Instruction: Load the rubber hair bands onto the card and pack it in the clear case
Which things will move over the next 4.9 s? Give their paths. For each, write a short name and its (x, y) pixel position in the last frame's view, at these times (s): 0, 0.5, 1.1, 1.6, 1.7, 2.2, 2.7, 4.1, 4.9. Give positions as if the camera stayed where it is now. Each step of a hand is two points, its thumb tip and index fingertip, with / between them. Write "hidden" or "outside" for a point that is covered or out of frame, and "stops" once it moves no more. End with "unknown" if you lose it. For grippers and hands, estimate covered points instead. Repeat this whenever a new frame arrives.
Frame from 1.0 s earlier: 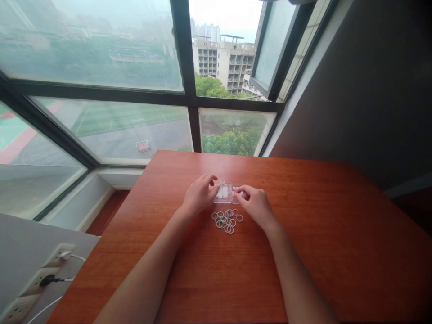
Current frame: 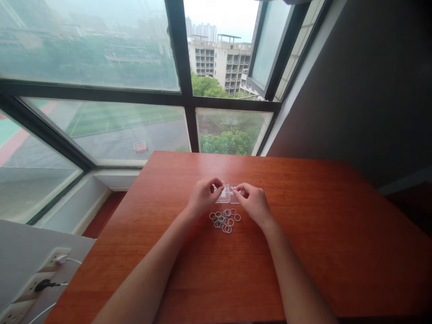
pink hair band: (234, 212) (234, 212) (233, 212) (234, 196) (234, 194) (232, 193) (223, 187) hidden hidden
lilac hair band: (228, 212) (228, 212) (228, 212) (228, 212) (228, 212) (228, 212) (228, 212) (233, 193) (228, 187)
left hand: (222, 188)/(222, 190) (220, 184)/(220, 185) (217, 186)/(216, 187) (220, 187)/(221, 188) (223, 188)/(224, 190) (230, 194)/(230, 196) (221, 185)/(221, 186) (231, 192)/(231, 195) (224, 188)/(224, 191)
right hand: (235, 191)/(236, 194) (236, 196)/(235, 197) (236, 211)/(234, 213) (238, 195)/(236, 195) (237, 193)/(237, 193) (236, 193)/(235, 192) (234, 195)/(233, 194) (236, 192)/(236, 192) (237, 192)/(235, 191)

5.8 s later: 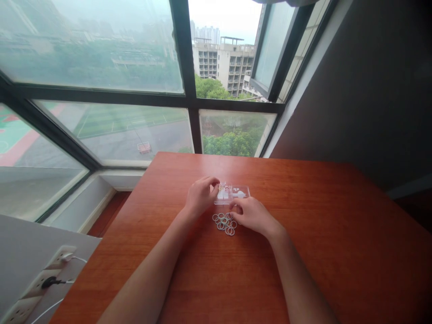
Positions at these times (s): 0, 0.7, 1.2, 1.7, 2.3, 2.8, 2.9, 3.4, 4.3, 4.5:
lilac hair band: (230, 214) (236, 196) (235, 193) (225, 186) hidden hidden hidden hidden hidden hidden
green hair band: hidden (222, 221) (222, 221) (222, 221) (222, 221) (222, 221) (222, 220) (228, 210) (232, 197) (232, 192)
left hand: (217, 186)/(220, 186) (220, 188)/(222, 188) (232, 194)/(233, 196) (222, 186)/(224, 184) (214, 184)/(216, 185) (214, 186)/(216, 186) (214, 186)/(216, 186) (214, 186)/(217, 186) (222, 190)/(224, 190) (229, 194)/(230, 196)
right hand: (234, 214)/(231, 214) (238, 198)/(237, 199) (239, 193)/(239, 193) (240, 194)/(239, 194) (238, 196)/(237, 198) (229, 217)/(223, 218) (228, 218)/(222, 219) (233, 213)/(228, 214) (235, 200)/(232, 200) (237, 196)/(235, 195)

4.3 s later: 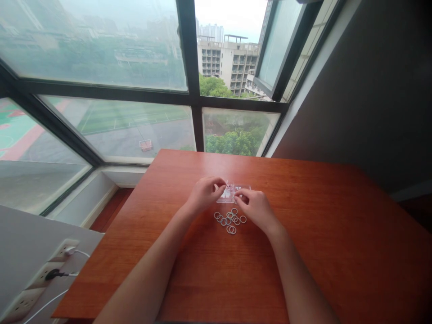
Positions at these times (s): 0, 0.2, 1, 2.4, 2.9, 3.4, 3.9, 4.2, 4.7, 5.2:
green hair band: (234, 195) (235, 191) (222, 191) hidden hidden hidden hidden hidden hidden hidden
mint green hair band: (229, 215) (229, 215) (229, 215) (232, 212) (234, 204) (232, 196) (228, 194) (221, 190) hidden hidden
left hand: (224, 188)/(226, 188) (232, 192)/(232, 194) (218, 192)/(218, 196) (218, 192)/(219, 195) (218, 190)/(218, 191) (230, 197)/(231, 199) (224, 195)/(227, 198) (216, 191)/(218, 193) (217, 191)/(219, 191) (218, 190)/(220, 190)
right hand: (237, 198)/(234, 198) (239, 194)/(236, 194) (238, 196)/(235, 195) (237, 211)/(234, 214) (236, 203)/(235, 206) (235, 198)/(233, 198) (235, 198)/(233, 198) (234, 203)/(232, 206) (239, 208)/(238, 209) (238, 206)/(239, 208)

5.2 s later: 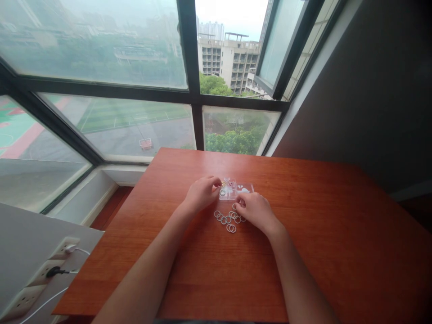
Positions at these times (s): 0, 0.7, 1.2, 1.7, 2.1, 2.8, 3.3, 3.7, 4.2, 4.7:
pale green hair band: (235, 206) (236, 192) (224, 187) hidden hidden hidden hidden hidden hidden hidden
light blue hair band: (223, 220) (223, 220) (223, 220) (223, 220) (225, 219) (232, 191) (224, 186) hidden hidden hidden
pale blue hair band: (228, 219) (228, 219) (228, 219) (228, 219) (228, 219) (228, 219) (228, 219) (228, 219) (229, 217) (229, 205)
left hand: (218, 188)/(220, 188) (236, 194)/(235, 195) (221, 187)/(222, 189) (217, 185)/(219, 187) (218, 185)/(219, 187) (228, 190)/(229, 193) (221, 186)/(222, 188) stops
right hand: (238, 205)/(239, 206) (241, 192)/(239, 192) (240, 192)/(239, 192) (233, 202)/(231, 203) (228, 217)/(226, 220) (236, 194)/(236, 195) (239, 194)/(238, 194) (240, 194)/(238, 194) (233, 215)/(230, 216) (232, 204)/(231, 206)

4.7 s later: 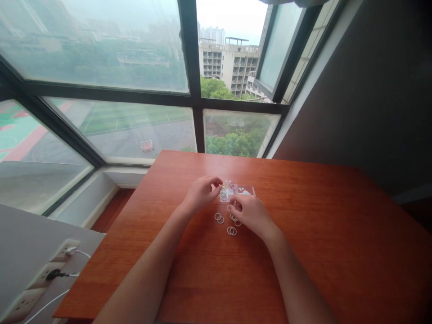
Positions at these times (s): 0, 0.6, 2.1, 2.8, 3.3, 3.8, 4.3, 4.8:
pale blue hair band: (229, 208) (234, 196) hidden hidden hidden hidden hidden hidden
pale mint hair band: (233, 216) (233, 216) (232, 208) (229, 194) (223, 189) hidden hidden hidden
pale blue hair band: (221, 220) (221, 220) (221, 220) (221, 220) (221, 220) (224, 219) (234, 197) (229, 191)
left hand: (220, 187)/(222, 187) (233, 196)/(232, 200) (222, 191)/(223, 193) (227, 195)/(227, 197) (219, 189)/(221, 188) (220, 189)/(222, 190) (226, 191)/(227, 192) (227, 193)/(227, 195)
right hand: (233, 207)/(232, 208) (238, 196)/(237, 194) (236, 207)/(234, 209) (239, 196)/(237, 196) (234, 202)/(232, 203) (228, 217)/(226, 220) (238, 199)/(236, 198) (243, 193)/(241, 193)

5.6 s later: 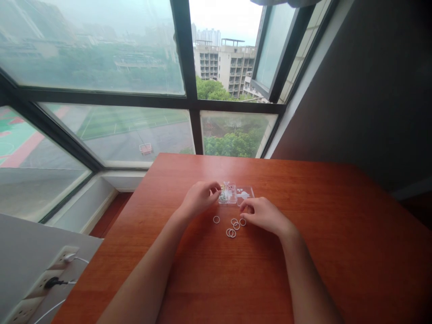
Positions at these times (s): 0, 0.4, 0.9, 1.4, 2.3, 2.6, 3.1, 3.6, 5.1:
white hair band: (243, 222) (241, 221) (238, 198) (231, 197) hidden hidden hidden hidden hidden
white hair band: (236, 226) (236, 226) (236, 226) (236, 226) (237, 227) (237, 210) (239, 201) stops
white hair band: (234, 222) (234, 222) (234, 222) (234, 222) (234, 222) (234, 222) (234, 222) (234, 222) (230, 198)
left hand: (219, 193)/(220, 194) (219, 192)/(220, 194) (219, 193)/(221, 195) (230, 197)/(230, 199) (219, 193)/(222, 195) (218, 195)/(221, 198) (212, 215)/(216, 217) (214, 217)/(216, 219) (226, 200)/(228, 202)
right hand: (245, 215)/(242, 215) (245, 218)/(243, 222) (241, 199)/(239, 199) (236, 196)/(235, 195) (240, 225)/(240, 226) (240, 209)/(239, 211) (240, 194)/(239, 195) (242, 194)/(240, 193) (239, 196)/(237, 196)

